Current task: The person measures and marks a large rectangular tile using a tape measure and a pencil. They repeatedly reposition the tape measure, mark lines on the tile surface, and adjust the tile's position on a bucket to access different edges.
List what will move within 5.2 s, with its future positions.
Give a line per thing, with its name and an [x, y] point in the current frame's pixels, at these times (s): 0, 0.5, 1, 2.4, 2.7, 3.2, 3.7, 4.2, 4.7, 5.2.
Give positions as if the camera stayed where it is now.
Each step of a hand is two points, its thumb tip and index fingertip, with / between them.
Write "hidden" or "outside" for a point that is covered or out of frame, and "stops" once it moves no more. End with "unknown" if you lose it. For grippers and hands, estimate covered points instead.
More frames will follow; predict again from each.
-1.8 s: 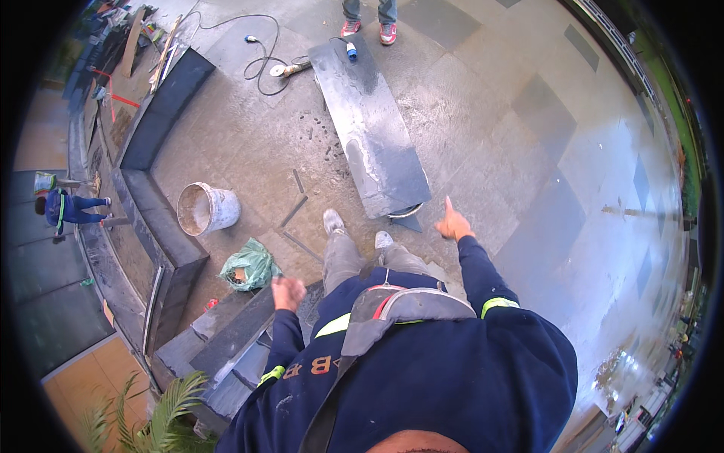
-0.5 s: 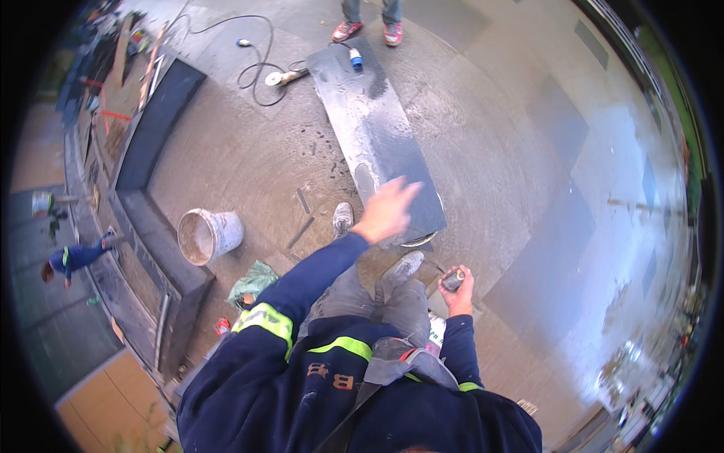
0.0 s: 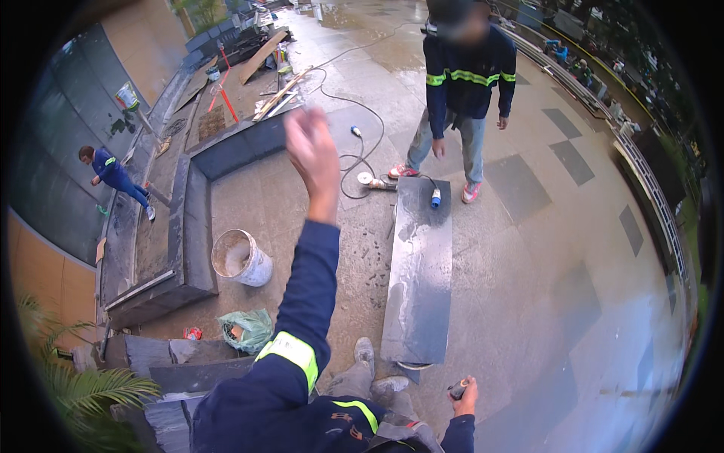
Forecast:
large dark rectangular tile: [420, 270] [420, 270] [420, 270] [464, 274] [456, 278] [424, 266] [403, 273] [403, 287] [407, 281] [417, 272]
tape measure: [458, 390] [382, 353] [379, 374] [441, 366] [429, 370] [396, 359] [373, 348] [368, 344] [369, 345] [380, 347]
left hand: [328, 124]/[322, 118] [390, 353]/[387, 349] [382, 368]/[371, 365] [439, 353]/[432, 352] [428, 363]/[418, 357] [407, 345]/[404, 334] [377, 331]/[372, 331] [373, 332]/[373, 330] [374, 332]/[371, 326] [386, 335]/[382, 332]
right hand: [473, 378]/[466, 378] [402, 343]/[390, 347] [439, 359]/[446, 359] [480, 350]/[483, 349] [468, 354]/[471, 351] [412, 357]/[421, 354] [372, 361]/[381, 355] [438, 350]/[438, 351] [427, 343]/[429, 337] [438, 344]/[441, 343]

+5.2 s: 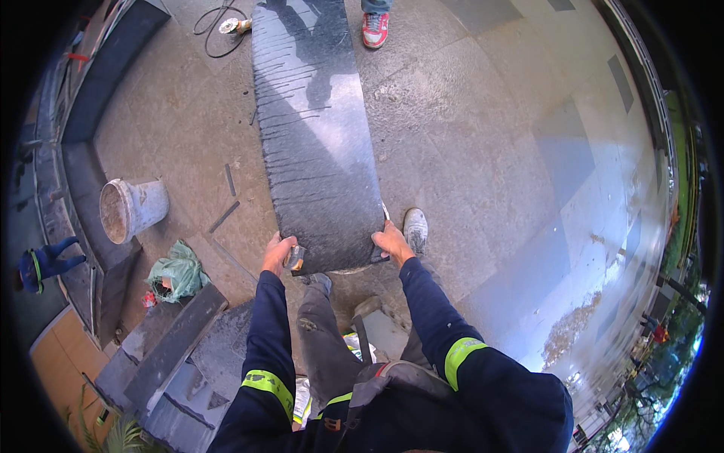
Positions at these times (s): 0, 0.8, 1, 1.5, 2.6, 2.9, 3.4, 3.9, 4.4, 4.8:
tape measure: [294, 258] [245, 332] [218, 358] [270, 356] [466, 378] [413, 388] [323, 399] [326, 406] [225, 412] [150, 344]
left hand: [294, 240]/[292, 232] [239, 297]/[220, 277] [197, 338]/[186, 317] [262, 340]/[249, 311] [482, 363]/[467, 336] [416, 382]/[403, 347] [322, 414]/[319, 365] [340, 418]/[325, 368] [240, 403]/[244, 396] [145, 335]/[154, 336]
right hand: [376, 235]/[383, 225] [443, 249]/[446, 225] [469, 292]/[473, 284] [466, 349]/[456, 346] [479, 356]/[467, 329] [427, 362]/[417, 338] [339, 394]/[336, 380] [348, 405]/[345, 402] [423, 339]/[420, 345] [198, 252]/[210, 239]

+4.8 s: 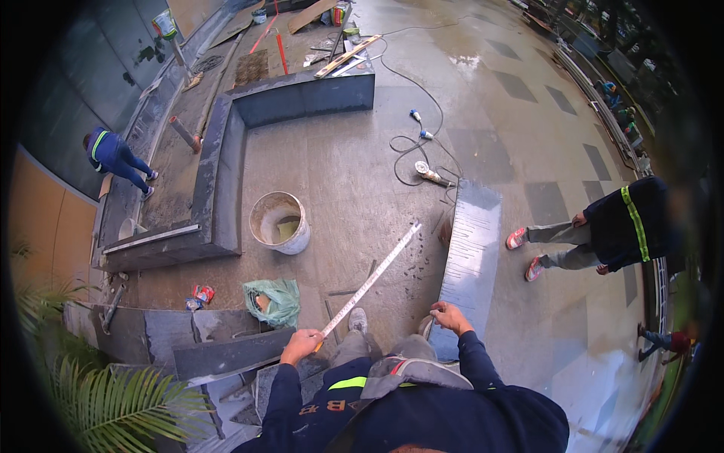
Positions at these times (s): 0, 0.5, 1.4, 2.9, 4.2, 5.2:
tape measure: [315, 343] [314, 232] [339, 92] [360, 29] [424, 56] [439, 167]
pointed metal marking tool: hidden hidden hidden [377, 62] [353, 59] [289, 279]
left hand: [323, 335]/[321, 339] [322, 221]/[323, 228] [338, 86]/[341, 91] [354, 28]/[355, 29] [422, 56]/[419, 59] [444, 178]/[439, 178]
right hand: [434, 310]/[433, 307] [416, 258]/[412, 266] [418, 76]/[419, 82] [379, 58]/[382, 63] [377, 69]/[375, 70] [295, 273]/[297, 269]

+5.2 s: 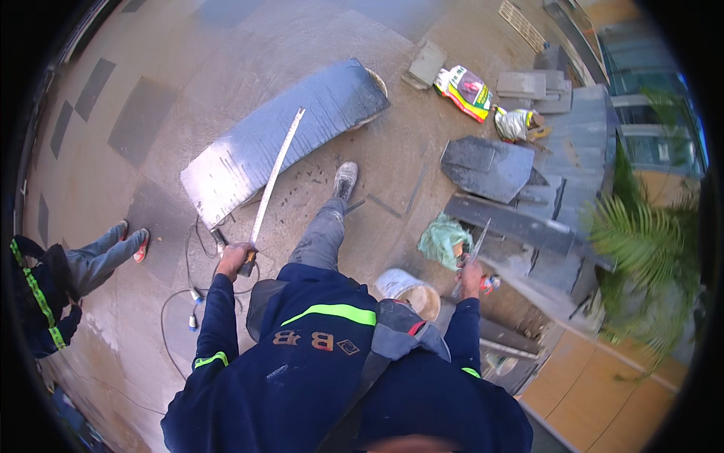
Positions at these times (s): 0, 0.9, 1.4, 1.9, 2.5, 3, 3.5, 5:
tape measure: [247, 263] [400, 129] [429, 120] [418, 114] [412, 126] [411, 129] [406, 125] [405, 129]
pointed metal marking tool: [473, 256] [489, 71] [371, 36] [342, 52] [340, 56] [339, 60] [342, 58] [391, 69]
left hand: [251, 246]/[255, 250] [391, 114]/[391, 125] [417, 110]/[421, 119] [407, 112]/[414, 120] [400, 121]/[403, 131] [399, 120]/[404, 131] [394, 116]/[395, 125] [393, 117]/[396, 127]
right hand: [466, 257]/[459, 260] [490, 76]/[495, 82] [383, 41]/[379, 42] [354, 56]/[348, 57] [350, 60]/[346, 62] [347, 62]/[343, 62] [348, 61]/[345, 62] [393, 67]/[381, 72]

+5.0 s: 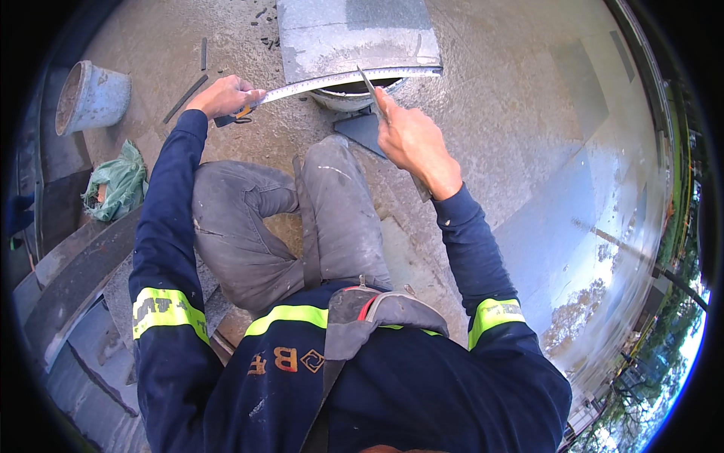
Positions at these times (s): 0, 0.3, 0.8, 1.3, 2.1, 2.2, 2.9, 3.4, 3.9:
tape measure: [233, 114] [233, 114] [233, 113] [232, 114] [232, 119] [235, 122] [237, 146] stops
pointed metal marking tool: [386, 119] [387, 116] [385, 117] [387, 117] [386, 112] [387, 111] [400, 128] [393, 121] [390, 121]
left hand: [264, 92]/[249, 102] [264, 92]/[250, 101] [263, 92]/[249, 101] [264, 93]/[249, 101] [266, 100]/[250, 111] [268, 104]/[251, 114] [259, 142]/[255, 139] stops
right hand: [389, 123]/[384, 91] [391, 123]/[386, 90] [388, 124]/[385, 92] [390, 124]/[387, 92] [383, 109]/[385, 100] [386, 108]/[385, 100] [396, 123]/[388, 101] [394, 112]/[388, 86] [389, 116]/[384, 88]

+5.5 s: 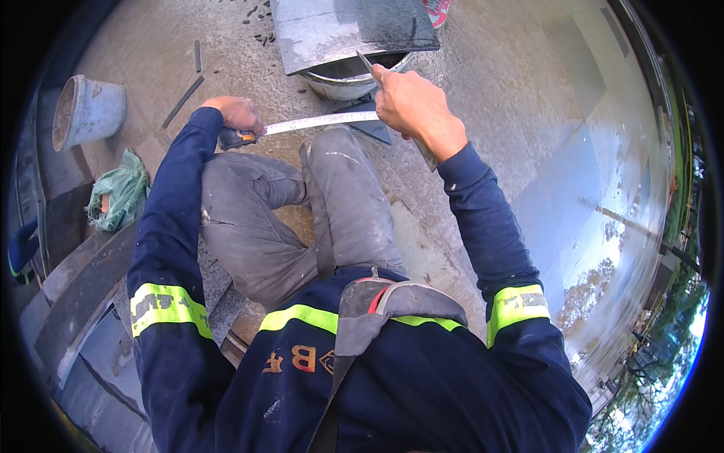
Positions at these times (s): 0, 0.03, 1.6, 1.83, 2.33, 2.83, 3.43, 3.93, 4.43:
tape measure: [238, 137] [238, 137] [207, 130] [157, 170] [89, 297] hidden hidden outside hidden
pointed metal marking tool: [390, 99] [390, 99] [486, 57] [489, 91] outside outside outside outside outside
left hand: [260, 132]/[254, 132] [260, 132]/[254, 132] [221, 130]/[214, 135] [166, 164]/[165, 163] [86, 272]/[96, 275] unknown
right hand: [388, 94]/[387, 83] [388, 94]/[387, 83] [473, 53]/[473, 57] [476, 80]/[473, 91] outside outside outside unknown

